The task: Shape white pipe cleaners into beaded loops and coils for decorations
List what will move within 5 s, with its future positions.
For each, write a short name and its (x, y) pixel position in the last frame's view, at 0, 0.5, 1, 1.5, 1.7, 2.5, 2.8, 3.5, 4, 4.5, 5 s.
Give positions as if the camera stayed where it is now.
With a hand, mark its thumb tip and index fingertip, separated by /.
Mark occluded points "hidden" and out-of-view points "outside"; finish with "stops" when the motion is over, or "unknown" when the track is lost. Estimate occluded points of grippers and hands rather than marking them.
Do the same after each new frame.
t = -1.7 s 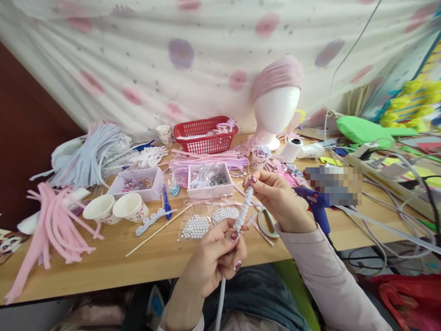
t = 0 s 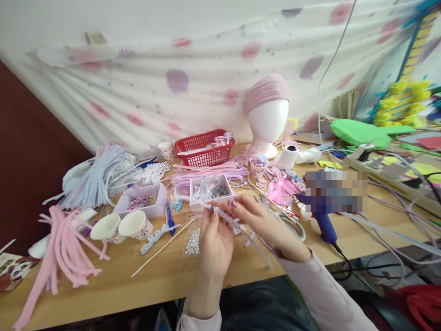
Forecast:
white coiled pipe cleaner: (227, 219) (221, 230) (227, 243) (226, 245) (227, 244) (215, 241) (217, 245) (212, 249) (234, 260) (230, 246) (232, 266)
left hand: (220, 205)/(217, 205) (211, 229)/(208, 227) (209, 239)/(206, 234) (202, 235)/(199, 263) (203, 238)/(201, 245) (226, 239)/(216, 224) (231, 243)/(209, 213) (208, 225)/(217, 236) (241, 254)/(246, 263) (236, 247)/(234, 253) (237, 260)/(246, 272)
right hand: (232, 198)/(227, 202) (239, 228)/(237, 230) (239, 246)/(242, 257) (241, 247)/(244, 246) (242, 246)/(242, 248) (239, 246)/(236, 247) (236, 250)/(236, 261) (233, 239)/(231, 243) (235, 236)/(234, 241) (230, 234)/(235, 245) (240, 254)/(236, 251)

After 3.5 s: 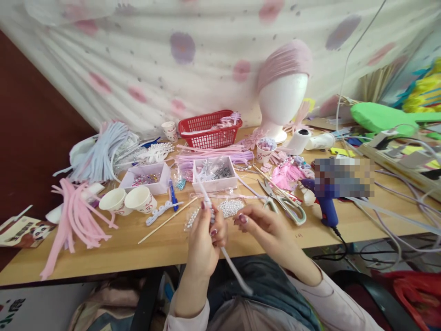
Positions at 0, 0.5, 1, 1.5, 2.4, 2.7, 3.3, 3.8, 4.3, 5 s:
white coiled pipe cleaner: (214, 223) (235, 235) (231, 222) (232, 239) (235, 223) (236, 222) (239, 219) (240, 234) (233, 233) (239, 222)
left hand: (211, 201)/(219, 213) (242, 229)/(246, 238) (237, 224)/(234, 229) (238, 234)/(245, 246) (244, 237)/(229, 240) (235, 226)/(238, 239) (238, 231)/(227, 237) (247, 231)/(247, 239) (240, 223)/(248, 234) (241, 224)/(245, 237)
right hand: (235, 216)/(233, 220) (237, 213)/(235, 218) (233, 211)/(236, 222) (241, 228)/(237, 227) (238, 219)/(236, 221) (245, 217)/(237, 218) (247, 206)/(246, 212) (252, 215)/(248, 220) (250, 216)/(245, 219) (249, 207)/(243, 212)

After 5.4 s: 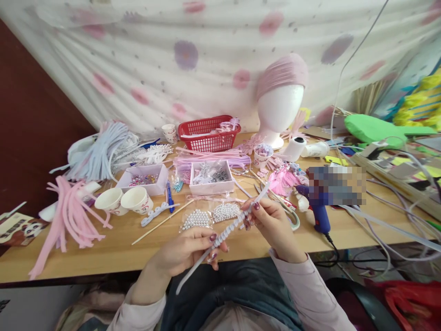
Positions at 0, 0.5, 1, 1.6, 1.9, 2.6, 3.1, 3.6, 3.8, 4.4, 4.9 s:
white coiled pipe cleaner: (226, 234) (229, 219) (228, 245) (230, 230) (228, 222) (230, 233) (224, 231) (227, 234) (228, 234) (232, 233) (225, 234)
left hand: (220, 240)/(226, 249) (213, 232)/(214, 241) (226, 236)/(239, 255) (233, 236)/(233, 242) (221, 233)/(229, 228) (234, 248)/(226, 251) (232, 225)/(242, 235) (224, 241)/(226, 250) (224, 240)/(226, 248) (222, 249)/(220, 263) (233, 235)/(237, 245)
right hand: (250, 204)/(241, 210) (254, 194)/(249, 203) (245, 204)/(238, 212) (229, 221)/(233, 224) (229, 217)/(231, 220) (237, 209)/(239, 215) (230, 206)/(227, 208) (242, 204)/(233, 198) (240, 219)/(233, 206) (243, 210)/(245, 211) (243, 203)/(236, 201)

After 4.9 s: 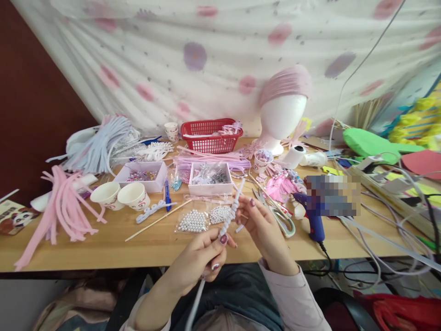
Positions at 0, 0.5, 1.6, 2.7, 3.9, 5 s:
white coiled pipe cleaner: (221, 235) (216, 256) (227, 252) (207, 233) (201, 220) (197, 224)
left hand: (230, 237)/(232, 247) (237, 213)/(236, 226) (241, 217)/(240, 227) (184, 190)/(199, 205) (169, 188)/(183, 204) (166, 193)/(168, 202)
right hand: (241, 206)/(234, 204) (234, 202)/(221, 209) (240, 200)/(230, 215) (213, 248)/(227, 264) (211, 229)/(212, 244) (211, 234)/(209, 240)

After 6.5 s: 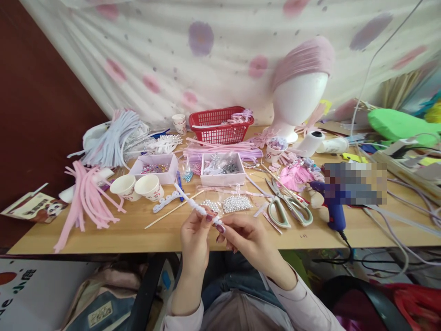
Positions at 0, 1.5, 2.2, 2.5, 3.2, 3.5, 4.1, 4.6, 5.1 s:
white coiled pipe cleaner: (216, 221) (222, 225) (225, 226) (226, 221) (227, 219) (225, 222) (220, 217) (224, 219) (229, 215)
left hand: (212, 214)/(211, 215) (219, 215)/(218, 217) (224, 218)/(222, 224) (226, 216)/(224, 219) (227, 215)/(227, 215) (227, 216)/(217, 206) (199, 197)/(202, 193) (208, 205)/(210, 203) (219, 207)/(214, 206)
right hand: (219, 226)/(215, 231) (227, 230)/(220, 229) (228, 225)/(234, 240) (234, 226)/(228, 230) (232, 221)/(239, 236) (230, 221)/(229, 239) (235, 226)/(231, 239) (227, 226)/(223, 220) (233, 216)/(229, 213)

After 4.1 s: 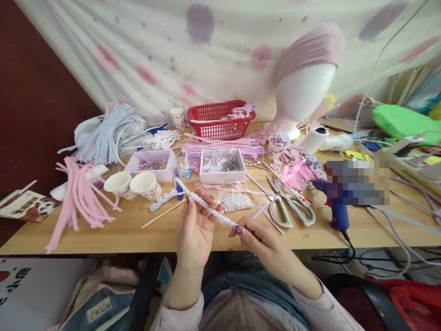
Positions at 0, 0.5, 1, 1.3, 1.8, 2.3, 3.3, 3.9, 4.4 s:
white coiled pipe cleaner: (220, 217) (225, 219) (230, 215) (232, 217) (228, 213) (229, 222) (224, 217) (222, 228) (222, 214)
left hand: (199, 197)/(202, 192) (208, 205)/(210, 202) (219, 207)/(214, 206) (221, 208)/(216, 203) (218, 205)/(215, 204) (212, 206)/(218, 210) (205, 202)/(206, 201) (193, 199)/(196, 200) (198, 193)/(198, 194)
right hand: (236, 227)/(232, 240) (227, 227)/(223, 220) (234, 216)/(229, 212) (233, 217)/(229, 219) (235, 218)/(231, 218) (235, 224)/(239, 240) (234, 226)/(235, 233) (238, 237)/(244, 252) (234, 221)/(232, 224)

